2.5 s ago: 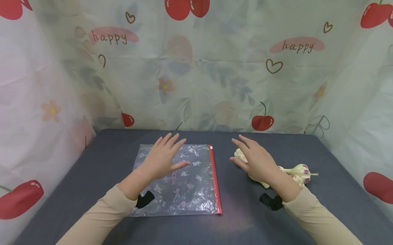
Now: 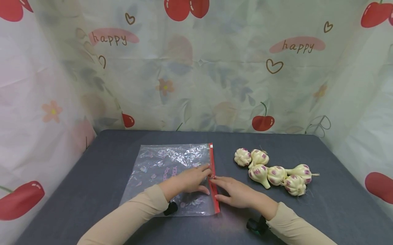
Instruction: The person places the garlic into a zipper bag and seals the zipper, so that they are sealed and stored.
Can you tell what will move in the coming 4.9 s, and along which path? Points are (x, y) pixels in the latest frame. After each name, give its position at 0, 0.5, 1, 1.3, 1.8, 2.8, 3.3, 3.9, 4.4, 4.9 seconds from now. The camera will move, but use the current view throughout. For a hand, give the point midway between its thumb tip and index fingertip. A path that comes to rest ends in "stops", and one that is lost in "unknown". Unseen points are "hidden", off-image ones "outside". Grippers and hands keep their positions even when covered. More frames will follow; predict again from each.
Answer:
clear zipper bag with red seal: (172, 178) (173, 177) (173, 175) (176, 173) (177, 171) stops
left hand: (211, 182) (209, 182) (206, 179) (204, 178) (199, 171) (198, 164) (198, 160) stops
right hand: (211, 186) (211, 189) (211, 190) (212, 189) (213, 186) (214, 179) (222, 171) (245, 163) (253, 166) (254, 168)

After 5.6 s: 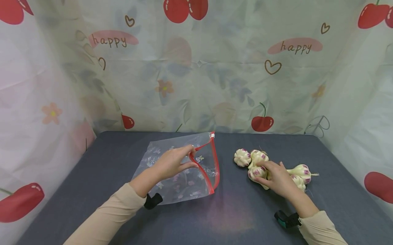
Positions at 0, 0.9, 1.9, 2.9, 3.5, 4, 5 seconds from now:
white and purple garlic bulb: (258, 174) (256, 165) (249, 157) (234, 153) (226, 154) (219, 155) (210, 157)
right hand: (253, 170) (255, 162) (249, 155) (234, 153) (226, 154) (219, 155) (208, 155)

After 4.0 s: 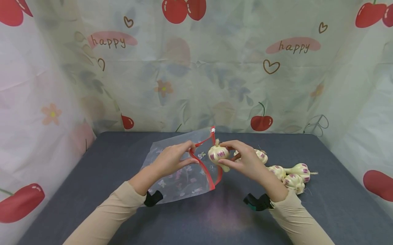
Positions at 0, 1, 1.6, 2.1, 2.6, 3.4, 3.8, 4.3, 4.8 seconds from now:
white and purple garlic bulb: (218, 154) (209, 156) (195, 169) stops
right hand: (218, 154) (208, 155) (212, 158) (223, 156) (236, 155) (257, 156) (264, 158) (267, 165) (267, 167)

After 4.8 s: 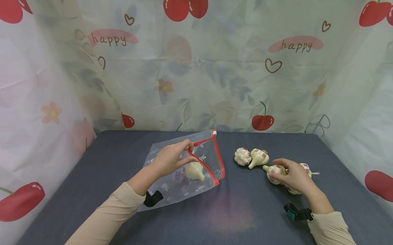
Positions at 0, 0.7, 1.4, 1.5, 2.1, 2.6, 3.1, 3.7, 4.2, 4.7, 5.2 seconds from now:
white and purple garlic bulb: (276, 174) (277, 173) (277, 169) (276, 168) (271, 162) (264, 160) (258, 158) (247, 158) (240, 158) (232, 159) (225, 161)
right hand: (268, 167) (269, 164) (270, 160) (270, 159) (265, 155) (260, 154) (254, 153) (245, 152) (238, 153) (231, 155) (224, 157)

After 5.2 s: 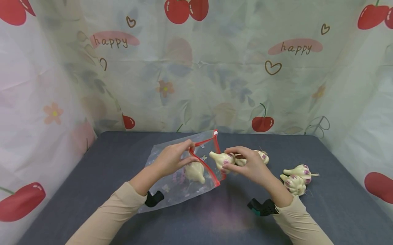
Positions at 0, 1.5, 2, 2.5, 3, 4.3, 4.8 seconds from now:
white and purple garlic bulb: (195, 171) (195, 171) (187, 177) (185, 177) stops
white and purple garlic bulb: (225, 162) (212, 168) (205, 176) (203, 175) stops
right hand: (224, 158) (211, 163) (207, 167) (211, 165) (222, 161) (240, 151) (242, 151)

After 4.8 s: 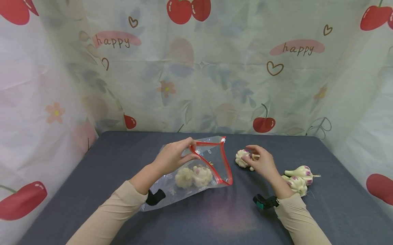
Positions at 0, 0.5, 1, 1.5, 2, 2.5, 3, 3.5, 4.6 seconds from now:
white and purple garlic bulb: (243, 159) (244, 158) (244, 158) (244, 158) (244, 157) (245, 154) (244, 151) stops

